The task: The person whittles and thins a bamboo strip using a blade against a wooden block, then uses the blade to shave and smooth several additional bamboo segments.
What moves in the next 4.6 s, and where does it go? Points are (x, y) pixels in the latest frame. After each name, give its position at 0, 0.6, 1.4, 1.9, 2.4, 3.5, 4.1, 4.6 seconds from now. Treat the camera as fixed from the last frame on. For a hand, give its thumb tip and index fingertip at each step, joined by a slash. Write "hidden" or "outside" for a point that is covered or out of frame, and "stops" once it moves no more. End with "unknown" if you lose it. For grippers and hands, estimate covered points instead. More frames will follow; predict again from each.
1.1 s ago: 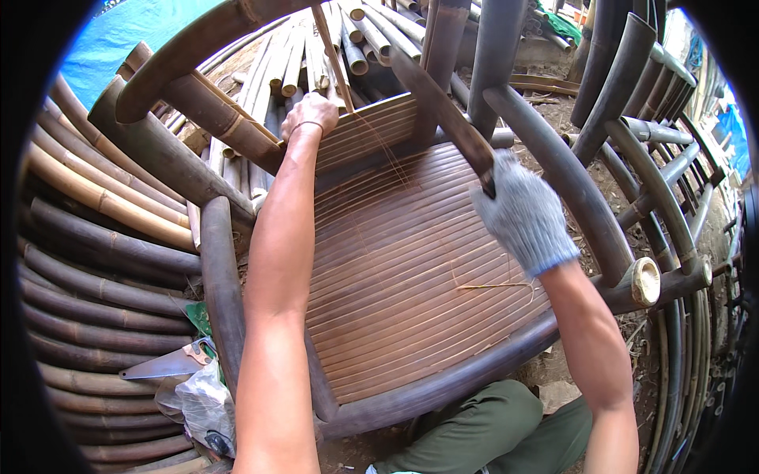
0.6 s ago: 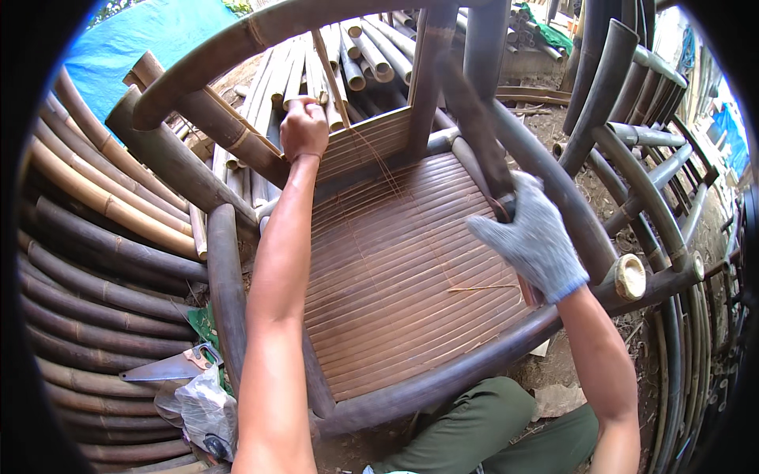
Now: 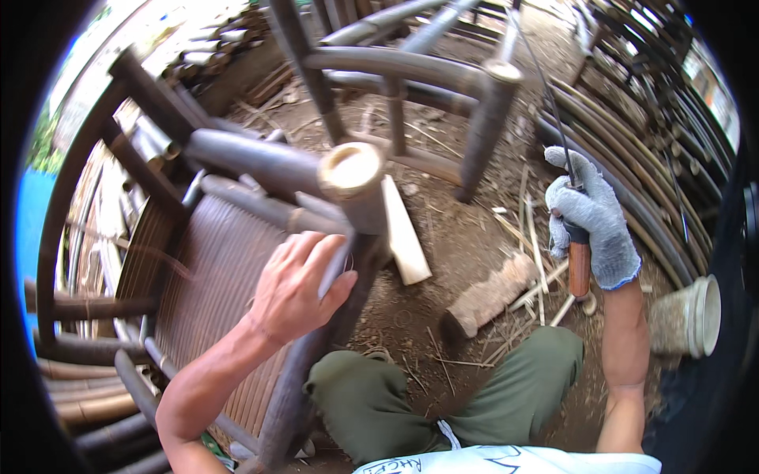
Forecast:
machete with wooden handle: (567, 160) (595, 349) (537, 296) (567, 303) (568, 253) (551, 255) (553, 264) (545, 254)
split half bamboo segment: (403, 231) (397, 232) (484, 271) (545, 230) (537, 247) (538, 255) (530, 255) (524, 256)
left hand: (343, 279)/(336, 242) (424, 236)/(401, 230) (490, 281)/(482, 269) (546, 219)/(538, 196) (533, 267)/(536, 255) (535, 274)/(539, 262) (623, 217)/(619, 197) (612, 232)/(604, 199)
right hand: (557, 199)/(550, 163) (579, 380)/(587, 366) (531, 321)/(522, 314) (551, 332)/(556, 319) (572, 308)/(568, 297) (557, 300)/(557, 289) (556, 296)/(558, 281) (546, 278)/(548, 278)

